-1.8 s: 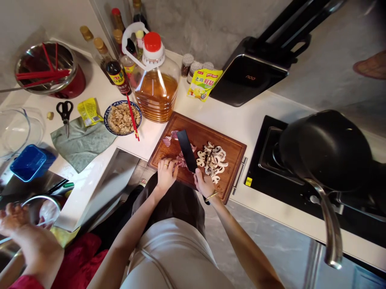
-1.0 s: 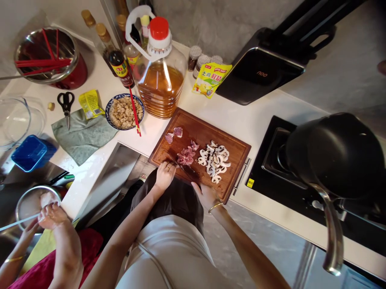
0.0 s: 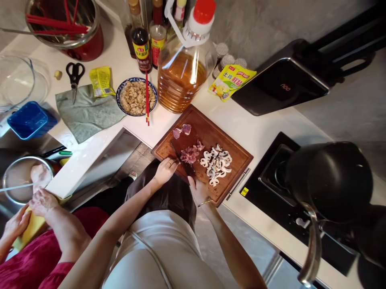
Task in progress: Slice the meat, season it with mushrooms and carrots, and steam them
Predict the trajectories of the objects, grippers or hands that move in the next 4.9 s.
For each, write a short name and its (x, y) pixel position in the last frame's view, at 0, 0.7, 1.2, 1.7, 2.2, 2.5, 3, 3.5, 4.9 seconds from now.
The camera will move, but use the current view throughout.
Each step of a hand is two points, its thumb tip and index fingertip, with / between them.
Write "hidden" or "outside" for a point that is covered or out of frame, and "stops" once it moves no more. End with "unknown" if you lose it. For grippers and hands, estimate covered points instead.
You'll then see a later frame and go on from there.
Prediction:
black kitchen knife: (183, 161) (179, 156) (183, 161) (184, 163) (183, 158) (182, 165) (175, 157) (180, 162) (182, 164)
right hand: (189, 176)/(189, 178) (186, 170)/(186, 175) (189, 177)/(189, 179) (189, 176)/(189, 181) (191, 175)/(190, 179) (189, 177)/(189, 179) (183, 171)/(186, 175) (188, 176)/(189, 175) (188, 181)/(189, 180)

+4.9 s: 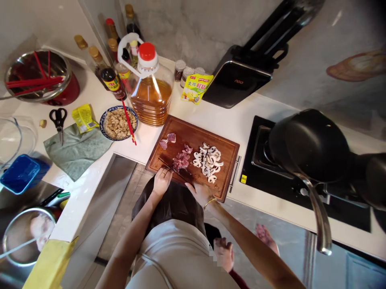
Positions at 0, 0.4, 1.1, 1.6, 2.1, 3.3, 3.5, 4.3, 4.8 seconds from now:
black kitchen knife: (176, 171) (166, 165) (176, 170) (175, 171) (177, 173) (176, 172) (177, 171) (177, 172) (171, 168)
right hand: (186, 186)/(188, 184) (177, 177)/(181, 180) (185, 182)/(185, 181) (185, 183)/(186, 184) (189, 184)/(189, 185) (184, 182)/(185, 184) (184, 182)/(186, 185) (187, 184)/(189, 181) (179, 177)/(183, 181)

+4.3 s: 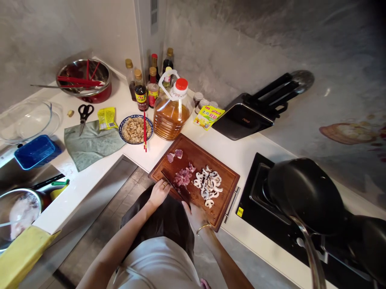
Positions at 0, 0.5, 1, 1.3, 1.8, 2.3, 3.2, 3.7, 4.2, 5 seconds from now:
black kitchen knife: (176, 187) (171, 181) (177, 185) (175, 187) (167, 179) (173, 185) (166, 178) (175, 178) (170, 185) (172, 187)
right hand: (184, 201)/(186, 199) (177, 192)/(179, 197) (182, 196)/(182, 199) (181, 199)/(182, 202) (175, 190)/(176, 196) (180, 197)/(180, 198) (175, 194)/(177, 197) (182, 195)/(182, 196) (179, 200)/(180, 200) (179, 200)/(180, 199)

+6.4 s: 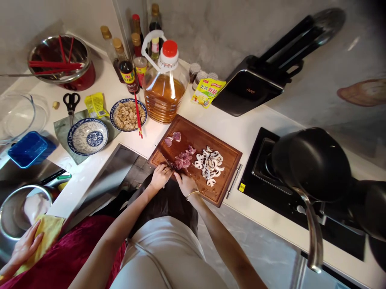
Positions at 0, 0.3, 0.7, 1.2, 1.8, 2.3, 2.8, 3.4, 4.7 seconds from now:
black kitchen knife: (167, 161) (185, 159) (189, 163) (186, 173) (185, 180) (191, 178) (188, 172) (193, 174) (202, 138)
raw meat chunk: (168, 141) (168, 141) (168, 141) (168, 141) (168, 141) (169, 141) (169, 141) (177, 136) (176, 134)
left hand: (171, 173)/(173, 172) (177, 170)/(180, 168) (171, 156)/(171, 155) (192, 168)/(185, 167) (194, 152)/(196, 154) (180, 138)/(187, 138) (169, 144)/(172, 138) (180, 135)/(183, 131) (177, 179)/(176, 173)
right hand: (176, 174)/(178, 179) (192, 175)/(188, 180) (196, 180)/(200, 180) (191, 184)/(195, 183) (188, 187)/(188, 190) (194, 190)/(196, 198) (197, 187)/(198, 198) (201, 192)/(197, 197) (213, 146)/(214, 142)

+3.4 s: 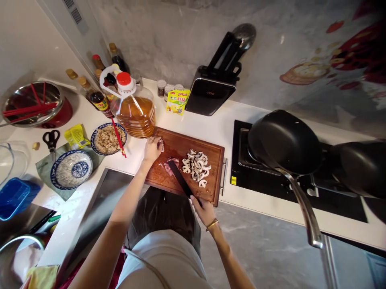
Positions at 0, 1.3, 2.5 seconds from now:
black kitchen knife: (180, 179) (183, 142) (181, 145)
left hand: (161, 145)/(163, 141) (166, 187)/(164, 182) (88, 180)/(90, 181)
right hand: (191, 194)/(191, 201) (195, 147)/(195, 143) (174, 168)/(175, 160)

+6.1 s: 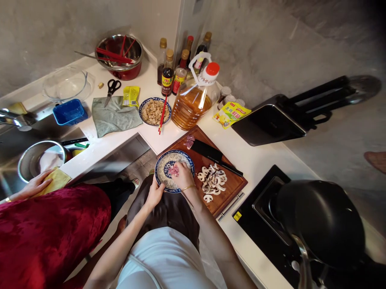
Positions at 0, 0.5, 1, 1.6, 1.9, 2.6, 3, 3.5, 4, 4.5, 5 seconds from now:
blue and white patterned bowl: (174, 171) hidden hidden (182, 179) (186, 179) (182, 180) (172, 177) (176, 179) (182, 180) (182, 182) (176, 177)
sliced mushrooms: (212, 181) (212, 181) (211, 179) (212, 177) (223, 181) (185, 180) (174, 178) (178, 180) (186, 181) (183, 182) (178, 178)
pile of sliced raw meat: (174, 171) (196, 171) (201, 172) stops
right hand: (176, 173)/(174, 168) (195, 172)/(196, 165) (205, 188)/(216, 168) (211, 185)/(211, 173) (218, 186)/(221, 174) (208, 178)/(210, 168) (207, 169)/(212, 165) (203, 182)/(203, 176) (214, 183)/(213, 176) (185, 192)/(191, 175) (200, 200)/(213, 182)

